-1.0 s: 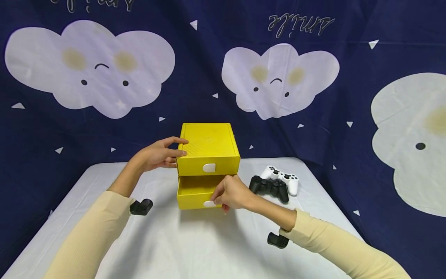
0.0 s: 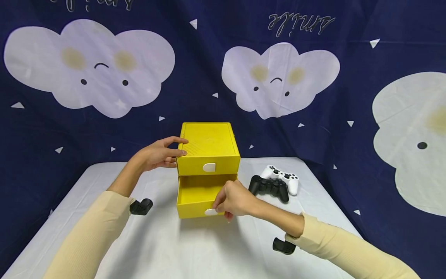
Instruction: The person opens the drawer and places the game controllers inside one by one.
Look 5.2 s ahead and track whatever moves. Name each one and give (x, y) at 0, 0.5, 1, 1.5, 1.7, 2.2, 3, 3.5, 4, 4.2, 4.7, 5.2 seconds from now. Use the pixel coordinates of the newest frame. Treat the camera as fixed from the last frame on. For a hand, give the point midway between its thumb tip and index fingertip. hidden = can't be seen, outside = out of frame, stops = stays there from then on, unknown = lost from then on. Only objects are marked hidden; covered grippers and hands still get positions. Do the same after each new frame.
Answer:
right hand: (216, 211) (215, 215) (217, 217) (220, 207) (224, 198) (242, 184) (262, 174) (272, 177) (275, 178) (276, 180) (275, 182) (274, 183)

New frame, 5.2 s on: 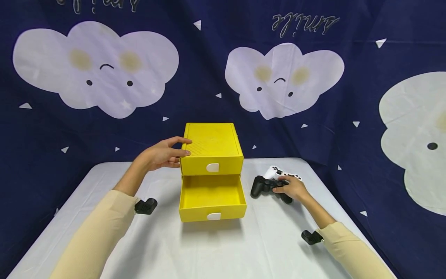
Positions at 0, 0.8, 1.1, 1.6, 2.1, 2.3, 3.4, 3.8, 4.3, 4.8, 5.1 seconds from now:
black game controller: (271, 187) (270, 186) (270, 187) (269, 187) (268, 187) (270, 186) (271, 182) (272, 178) (271, 178) (270, 180) (263, 179)

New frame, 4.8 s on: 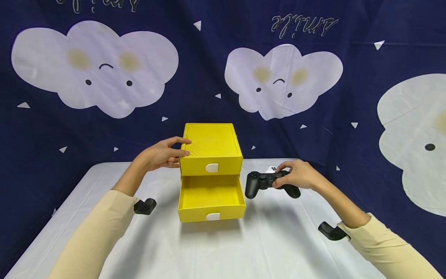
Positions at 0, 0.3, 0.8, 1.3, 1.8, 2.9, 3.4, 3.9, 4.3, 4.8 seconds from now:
black game controller: (272, 181) (269, 179) (251, 178) (232, 180) (218, 183) (212, 190) stops
right hand: (275, 180) (272, 178) (256, 176) (237, 180) (223, 182) (216, 190) (217, 192) stops

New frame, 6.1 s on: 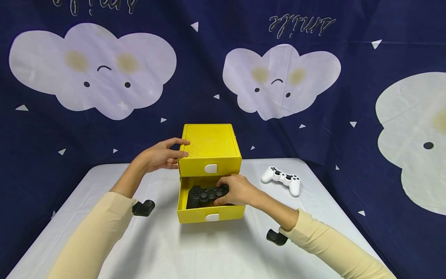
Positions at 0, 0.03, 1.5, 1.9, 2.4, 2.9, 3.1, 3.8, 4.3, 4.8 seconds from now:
yellow drawer with white handle: (210, 209) (210, 209) (211, 209) (210, 208) (210, 209) (210, 206) (210, 204) (209, 199) (209, 192) (209, 189)
right hand: (217, 197) (217, 196) (234, 198) (234, 198) (234, 197) (236, 192) (236, 190) (234, 187) (233, 183) (234, 180)

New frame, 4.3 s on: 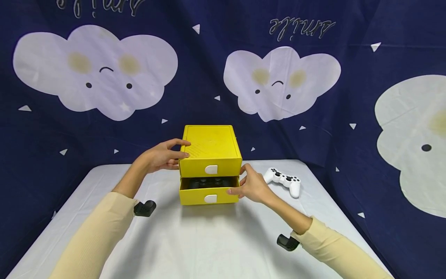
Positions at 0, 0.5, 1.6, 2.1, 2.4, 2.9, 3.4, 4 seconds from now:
right hand: (234, 183) (234, 181) (234, 177) (233, 177) (233, 177) (236, 179) (233, 193) (216, 201)

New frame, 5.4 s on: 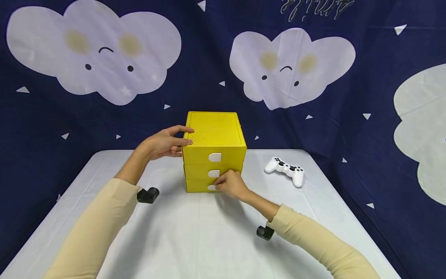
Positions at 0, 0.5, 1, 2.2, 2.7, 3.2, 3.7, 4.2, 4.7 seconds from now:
yellow drawer with white handle: (210, 186) (210, 186) (209, 187) (210, 195) (210, 197) (210, 200) (211, 204) (210, 207) (210, 208)
right hand: (215, 187) (215, 188) (216, 189) (218, 203) (219, 207) (220, 212) (221, 220) (220, 226) (218, 229)

